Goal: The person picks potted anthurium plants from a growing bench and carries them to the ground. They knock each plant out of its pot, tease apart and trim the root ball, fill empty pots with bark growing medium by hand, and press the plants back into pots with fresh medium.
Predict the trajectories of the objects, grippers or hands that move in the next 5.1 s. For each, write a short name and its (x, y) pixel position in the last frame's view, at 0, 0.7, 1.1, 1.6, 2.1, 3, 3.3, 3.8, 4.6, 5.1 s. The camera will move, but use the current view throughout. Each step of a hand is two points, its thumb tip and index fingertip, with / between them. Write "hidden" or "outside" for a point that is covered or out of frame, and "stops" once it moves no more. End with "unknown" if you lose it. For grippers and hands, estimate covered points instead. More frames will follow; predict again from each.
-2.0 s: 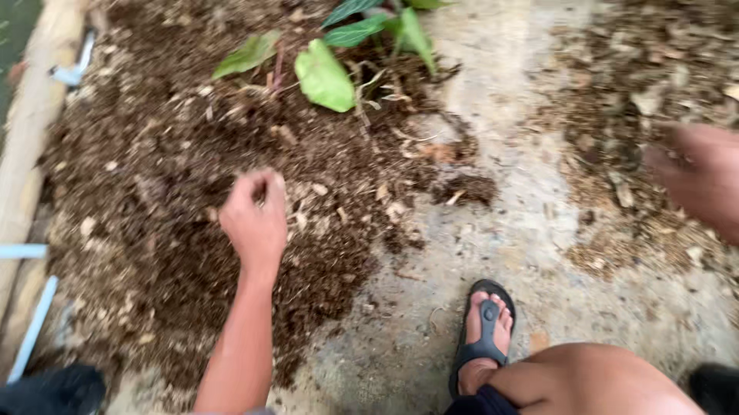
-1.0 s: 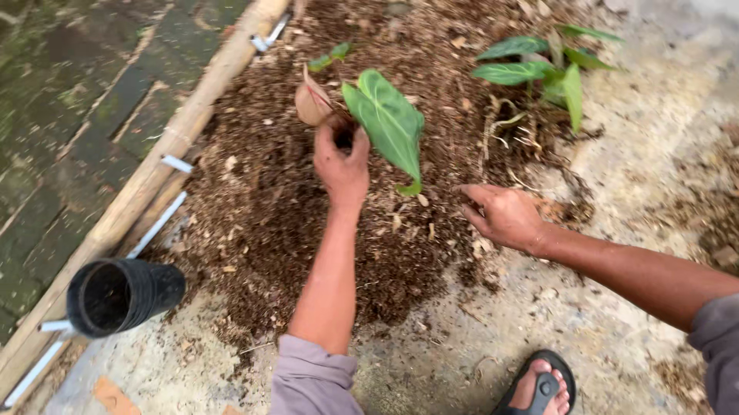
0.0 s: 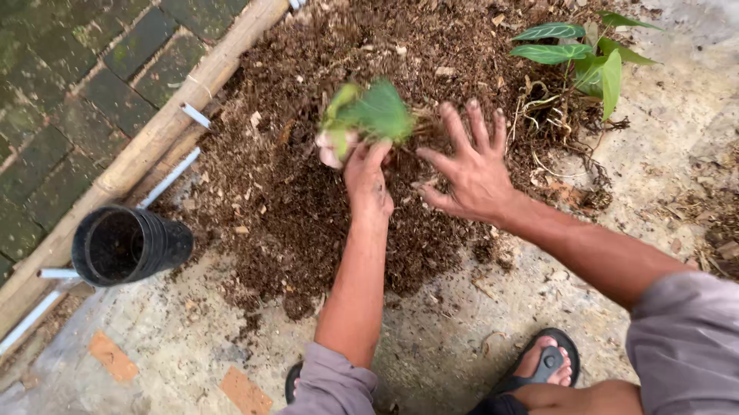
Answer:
small anthurium plant with pink leaf and bare roots: (364, 133) (391, 133) (419, 152) (419, 150) (403, 135) (418, 146) (422, 144) (321, 118) (363, 141) (477, 151)
large green anthurium leaf: (381, 112) (481, 151) (502, 204) (534, 160) (568, 132) (506, 249) (503, 247) (503, 247) (584, 282) hidden
clump of bark growing medium: (593, 199) (593, 199) (593, 199) (593, 199) (593, 199) (593, 199) (575, 239) (488, 148) hidden hidden
left hand: (386, 140)/(374, 131) (420, 150)/(408, 142) (440, 169)/(427, 151) (441, 171)/(429, 154) (413, 153)/(411, 147) (420, 161)/(415, 148) (414, 161)/(413, 150) (316, 137)/(309, 127) (363, 156)/(357, 143) (447, 151)/(441, 139)
right hand: (423, 187)/(423, 143) (449, 166)/(452, 149) (444, 180)/(448, 155) (451, 160)/(447, 159) (482, 151)/(473, 146) (512, 280)/(521, 278) (571, 251)/(580, 225) (472, 169)/(494, 142) (601, 292)/(605, 283) outside

